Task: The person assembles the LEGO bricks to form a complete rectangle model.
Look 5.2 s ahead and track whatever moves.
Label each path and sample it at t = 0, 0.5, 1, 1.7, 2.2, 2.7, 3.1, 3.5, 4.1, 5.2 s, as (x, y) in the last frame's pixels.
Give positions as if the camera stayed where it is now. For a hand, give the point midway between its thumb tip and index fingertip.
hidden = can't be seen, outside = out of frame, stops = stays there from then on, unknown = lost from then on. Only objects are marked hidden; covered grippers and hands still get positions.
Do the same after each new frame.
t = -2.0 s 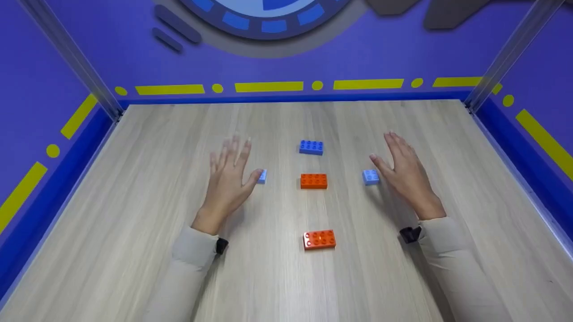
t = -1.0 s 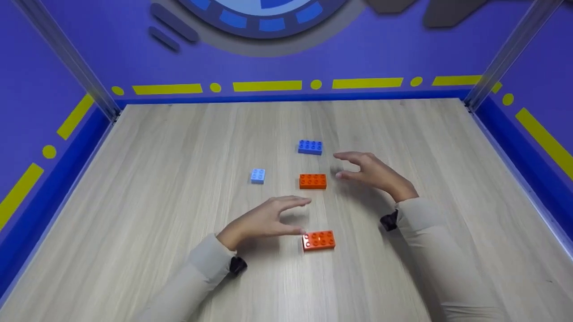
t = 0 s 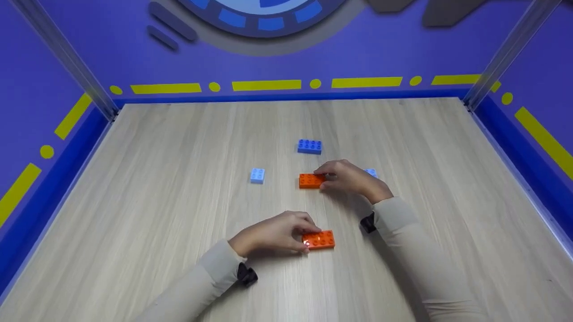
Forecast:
orange 2x4 brick: (319, 240) (317, 238) (312, 230) (306, 220) (300, 213) (296, 205) (295, 202) (296, 200) stops
orange 2x4 brick: (312, 181) (312, 181) (313, 182) (316, 186) (318, 187) (320, 189) (321, 191) (323, 193) stops
left hand: (318, 245) (316, 242) (311, 233) (305, 223) (300, 216) (295, 210) (294, 205) (294, 202) stops
right hand: (320, 185) (319, 185) (320, 187) (324, 189) (326, 191) (328, 194) stops

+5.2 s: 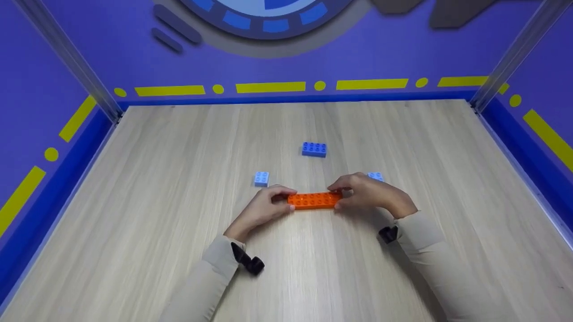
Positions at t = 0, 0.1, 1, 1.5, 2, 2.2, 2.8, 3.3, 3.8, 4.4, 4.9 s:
dark blue 2x4 brick: (314, 149) (314, 149) (314, 149) (313, 149) (314, 149) (312, 150) (314, 153) (315, 157) (315, 162) (314, 166) (315, 172)
right hand: (335, 202) (335, 197) (330, 160) (322, 152) (319, 156) (320, 156) (320, 157) (321, 161) (322, 166) (322, 170) (323, 178)

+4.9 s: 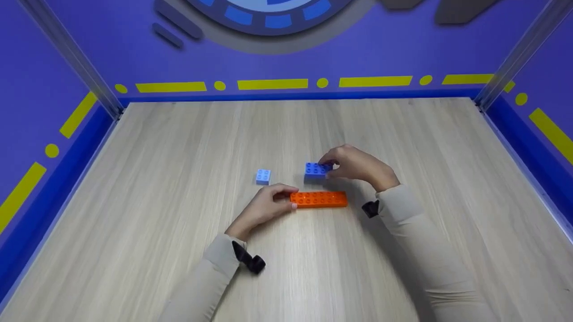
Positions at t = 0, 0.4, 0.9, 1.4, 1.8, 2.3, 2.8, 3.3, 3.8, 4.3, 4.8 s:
dark blue 2x4 brick: (318, 170) (318, 176) (318, 184) (318, 191) (318, 193) stops
right hand: (326, 176) (326, 181) (326, 188) (326, 194) (326, 197) stops

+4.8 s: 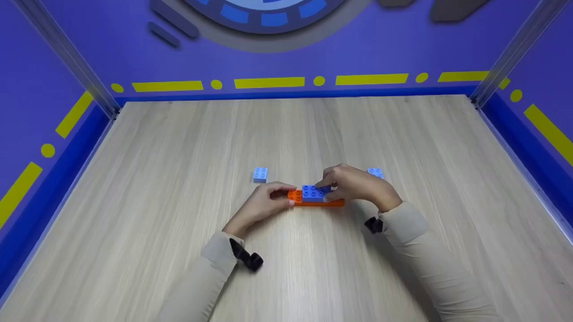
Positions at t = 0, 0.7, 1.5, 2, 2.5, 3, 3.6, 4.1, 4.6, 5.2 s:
left hand: (299, 200) (299, 199) (298, 199) (298, 199) (298, 199) (299, 199) (299, 201) (299, 199) (295, 191) (276, 177)

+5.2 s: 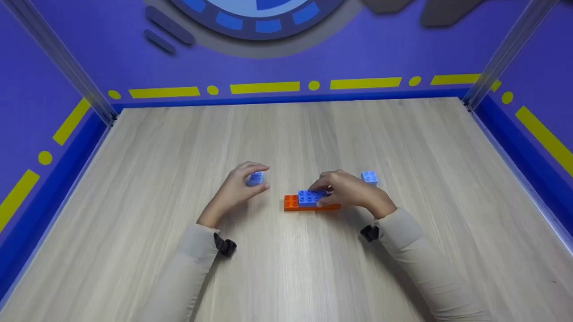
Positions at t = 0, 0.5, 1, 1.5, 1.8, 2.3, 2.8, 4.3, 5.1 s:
light blue 2x2 brick: (256, 179) (256, 179) (256, 179) (258, 182) (259, 183) (263, 184) (267, 185) (288, 194) (291, 198)
left hand: (272, 181) (262, 179) (260, 182) (262, 186) (261, 186) (265, 186) (268, 187) (289, 197) (293, 200)

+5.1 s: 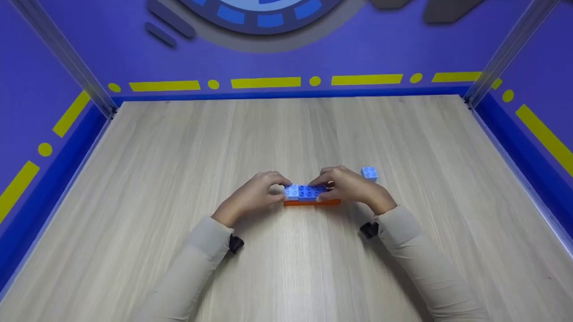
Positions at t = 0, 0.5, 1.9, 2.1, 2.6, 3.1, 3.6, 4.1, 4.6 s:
right hand: (316, 197) (316, 196) (316, 197) (316, 197) (316, 197) (316, 197) (318, 195) (327, 185) (342, 178)

